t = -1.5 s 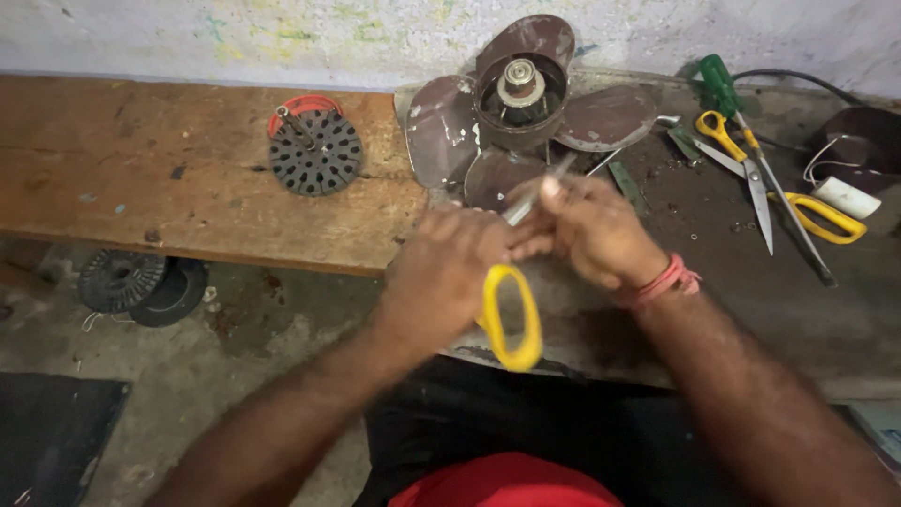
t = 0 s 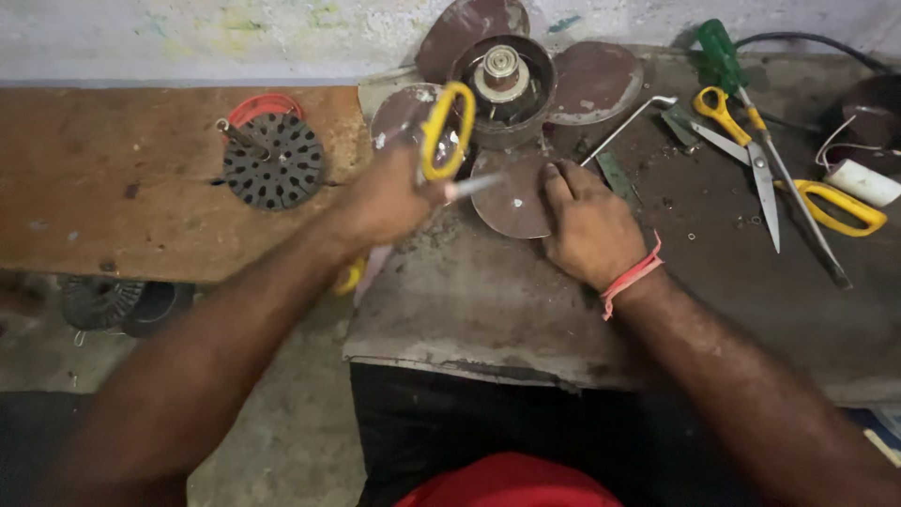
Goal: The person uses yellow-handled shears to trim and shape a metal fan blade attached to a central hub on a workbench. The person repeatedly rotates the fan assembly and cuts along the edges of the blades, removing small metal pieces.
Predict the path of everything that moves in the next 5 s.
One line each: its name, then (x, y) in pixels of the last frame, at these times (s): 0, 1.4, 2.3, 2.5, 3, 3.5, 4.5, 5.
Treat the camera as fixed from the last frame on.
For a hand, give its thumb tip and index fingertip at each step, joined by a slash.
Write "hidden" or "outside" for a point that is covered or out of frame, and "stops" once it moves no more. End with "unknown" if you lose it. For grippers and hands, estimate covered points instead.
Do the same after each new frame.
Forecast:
yellow-handled shears: (429, 172) (421, 170) (432, 204) (452, 225) (444, 196) (453, 213) (442, 183) (442, 173)
left hand: (457, 189)/(446, 170) (442, 196)/(420, 163) (447, 218)/(411, 159) (459, 235)/(417, 172) (451, 230)/(428, 191) (459, 239)/(435, 190) (449, 208)/(425, 163) (451, 196)/(421, 147)

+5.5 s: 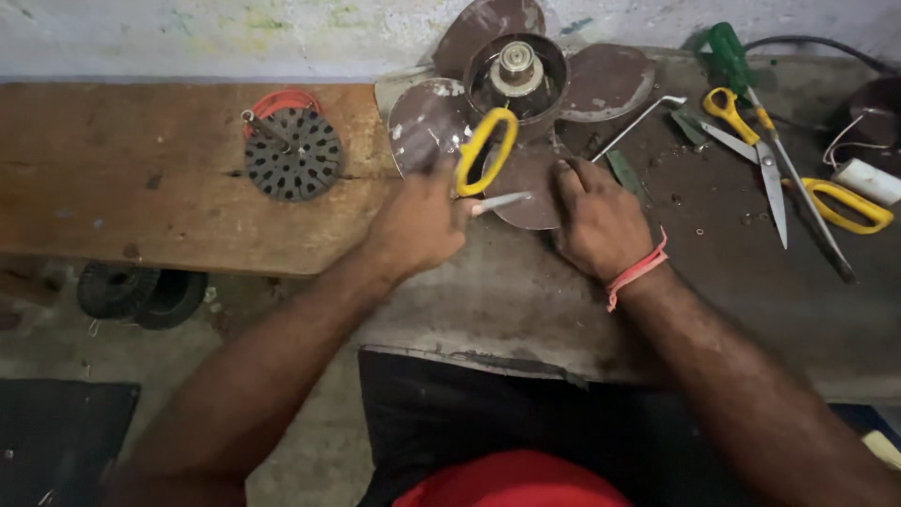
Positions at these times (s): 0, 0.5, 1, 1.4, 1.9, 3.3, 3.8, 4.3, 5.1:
yellow-handled shears: (465, 189) (438, 162) (432, 155) (435, 184) (432, 179) (424, 180) (423, 183) (447, 217) (466, 213)
left hand: (464, 202)/(437, 147) (461, 177)/(416, 133) (472, 163)/(403, 93) (475, 195)/(410, 157) (474, 192)/(419, 160) (463, 179)/(400, 146) (472, 193)/(405, 159) (488, 226)/(428, 180) (501, 221)/(443, 168)

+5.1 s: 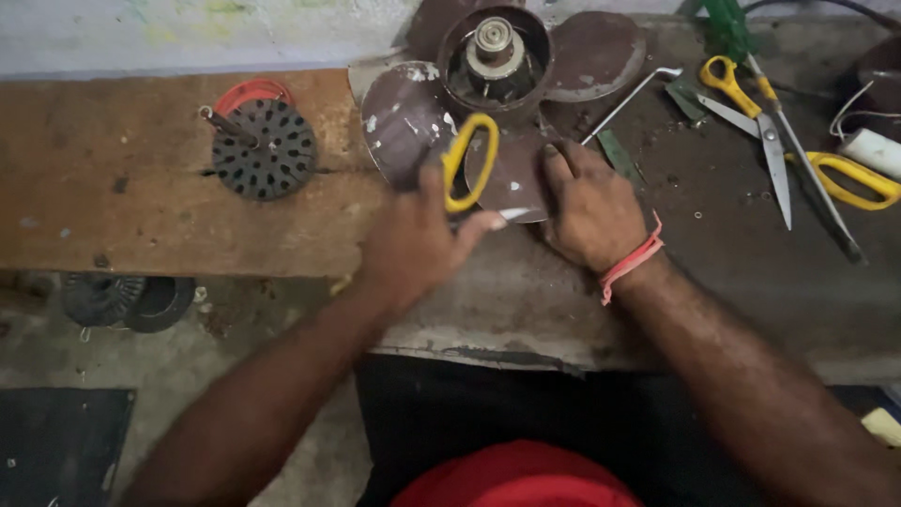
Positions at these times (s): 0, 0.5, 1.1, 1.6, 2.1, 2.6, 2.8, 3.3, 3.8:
yellow-handled shears: (456, 204) (466, 198) (430, 153) (382, 187) (544, 310) (594, 369) (608, 366) (675, 254) (562, 216)
left hand: (493, 212)/(431, 156) (498, 216)/(442, 155) (476, 163)/(411, 121) (421, 180)/(388, 167) (545, 311)/(522, 246) (522, 320)/(524, 291) (513, 329)/(507, 327) (445, 220)/(454, 223) (476, 182)/(494, 171)
right hand: (549, 207)/(549, 148) (546, 203)/(550, 148) (551, 201)/(551, 146) (557, 202)/(553, 147) (530, 347)/(523, 283) (560, 352)/(545, 326) (572, 365)/(557, 341) (649, 265)/(627, 228) (551, 231)/(510, 188)

